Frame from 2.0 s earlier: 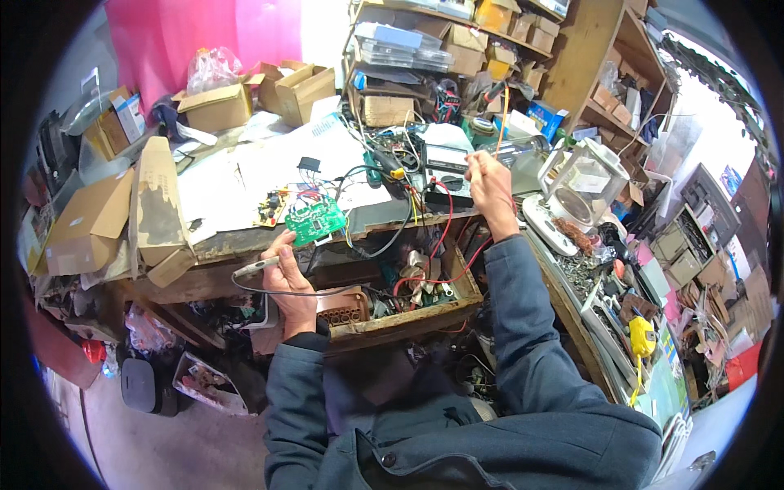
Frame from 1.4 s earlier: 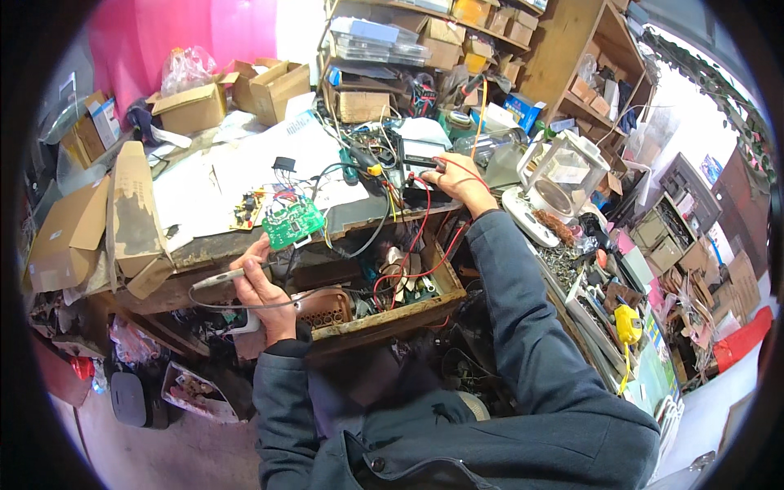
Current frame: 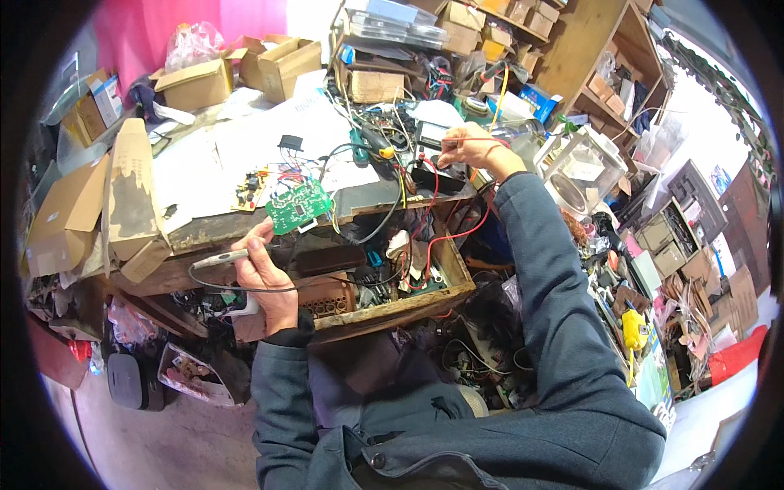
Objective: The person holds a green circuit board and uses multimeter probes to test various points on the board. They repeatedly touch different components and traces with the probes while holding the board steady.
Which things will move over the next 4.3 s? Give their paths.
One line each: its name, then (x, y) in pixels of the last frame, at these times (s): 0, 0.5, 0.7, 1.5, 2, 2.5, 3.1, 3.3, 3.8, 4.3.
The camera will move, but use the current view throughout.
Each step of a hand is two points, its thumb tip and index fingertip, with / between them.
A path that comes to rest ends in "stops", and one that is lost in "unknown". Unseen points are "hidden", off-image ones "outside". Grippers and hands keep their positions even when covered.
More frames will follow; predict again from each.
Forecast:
multimeter probe with black lead: (222, 258) (224, 257) (222, 256) (234, 266) (241, 269) (228, 272) (228, 268) stops
multimeter probe with red lead: (436, 143) (435, 143) (433, 142) (407, 175) (357, 219) (352, 236) (348, 242) stops
right hand: (441, 166)/(446, 157) (437, 165)/(449, 152) (435, 159)/(448, 149) (413, 144)/(378, 170) (323, 214)/(328, 213) (317, 233)/(327, 230) stops

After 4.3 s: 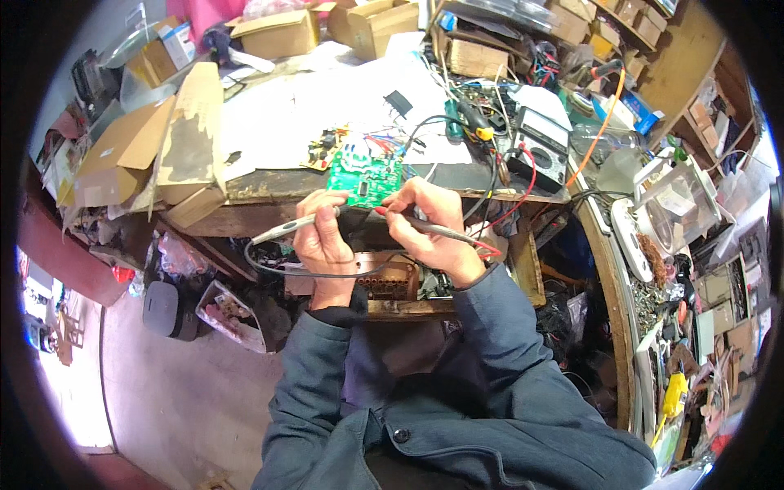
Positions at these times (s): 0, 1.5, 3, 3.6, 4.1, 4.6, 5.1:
multimeter probe with black lead: (288, 227) (297, 228) (311, 228) stops
multimeter probe with red lead: (425, 225) (427, 223) (426, 198) stops
left hand: (319, 205)/(339, 203) (325, 203)/(336, 194) (346, 198)/(346, 191) stops
right hand: (393, 214)/(400, 210) (394, 212)/(402, 210) (390, 193)/(395, 185) (392, 191)/(398, 191) stops

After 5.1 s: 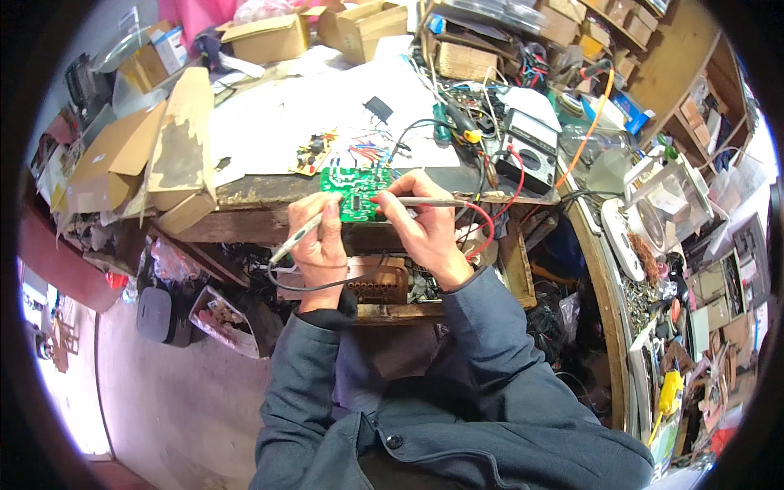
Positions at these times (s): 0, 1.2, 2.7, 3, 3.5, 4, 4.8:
right hand: (381, 198)/(389, 198) (382, 198)/(390, 200) (382, 200)/(390, 202) (381, 200)/(390, 202) (380, 202)/(390, 203) (381, 202)/(390, 203) (369, 208)/(377, 197)

